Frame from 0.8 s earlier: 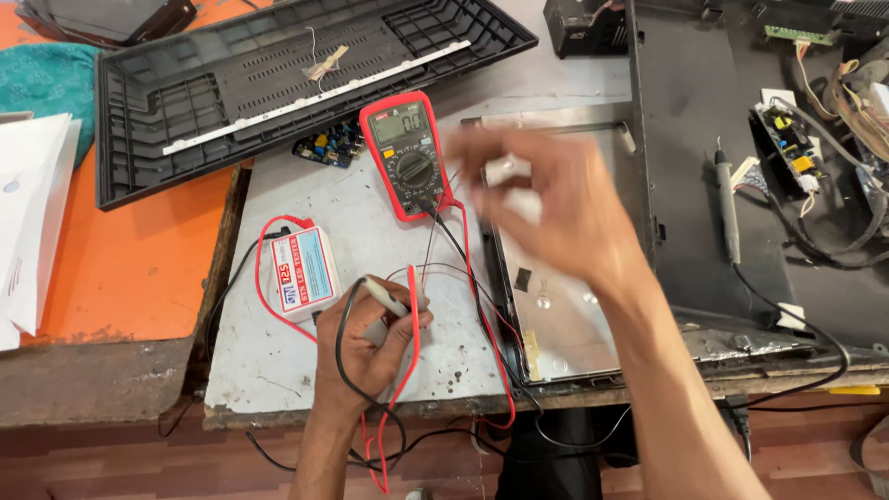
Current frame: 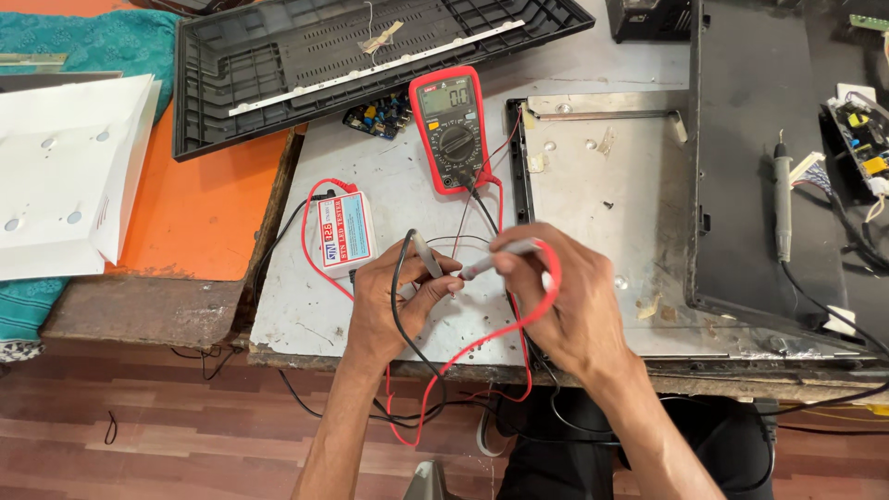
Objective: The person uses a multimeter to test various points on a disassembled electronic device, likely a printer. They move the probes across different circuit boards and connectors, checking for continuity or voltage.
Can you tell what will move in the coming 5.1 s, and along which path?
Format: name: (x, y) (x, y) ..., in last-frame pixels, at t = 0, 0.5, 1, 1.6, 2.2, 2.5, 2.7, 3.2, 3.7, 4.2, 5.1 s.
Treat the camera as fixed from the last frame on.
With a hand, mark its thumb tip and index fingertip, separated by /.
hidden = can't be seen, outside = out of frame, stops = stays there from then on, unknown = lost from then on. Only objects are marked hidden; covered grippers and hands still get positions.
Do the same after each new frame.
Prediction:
grey test probe with black lead: (426, 256) (432, 252) (432, 255) (431, 258) (432, 260) (432, 260) (433, 260) (397, 259) (388, 268) (411, 313) (550, 329)
grey test probe with red lead: (496, 258) (516, 290) (504, 288) (485, 276) (486, 274) (486, 273) (487, 274) (487, 277) (579, 255) (539, 317) (583, 320)
left hand: (460, 283)/(454, 272) (464, 279)/(454, 270) (463, 280)/(453, 271) (463, 288)/(453, 277) (461, 288)/(456, 278) (462, 288)/(456, 278) (462, 288)/(456, 280) (443, 275)/(438, 268) (435, 263)/(432, 255) (417, 293)/(418, 277) (404, 305)/(417, 296)
right hand: (503, 255)/(506, 248) (525, 286)/(525, 279) (505, 283)/(508, 276) (474, 276)/(475, 271) (475, 277)/(476, 272) (476, 276)/(477, 273) (477, 275)/(479, 274) (484, 273)/(482, 271) (584, 256)/(583, 249) (504, 328)/(512, 309) (542, 341)/(560, 321)

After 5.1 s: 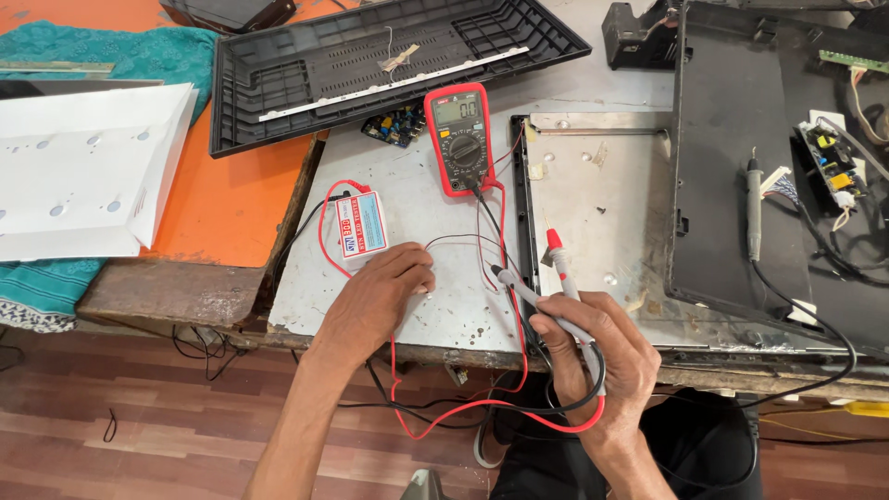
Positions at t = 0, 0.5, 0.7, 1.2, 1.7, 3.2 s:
grey test probe with black lead: (542, 304) (544, 311) (545, 312) (544, 312) (526, 318) (510, 309)
grey test probe with red lead: (571, 296) (574, 301) (574, 301) (574, 302) (554, 305) (536, 295)
left hand: (410, 292)/(422, 283) (394, 294)/(424, 277) (409, 297)/(435, 275) (437, 286)/(446, 266) (439, 291)/(449, 282) (450, 290)/(451, 278)
right hand: (534, 315)/(550, 297) (535, 322)/(551, 305) (536, 321)/(553, 306) (538, 320)/(549, 309) (523, 319)/(531, 310) (505, 308)/(513, 302)

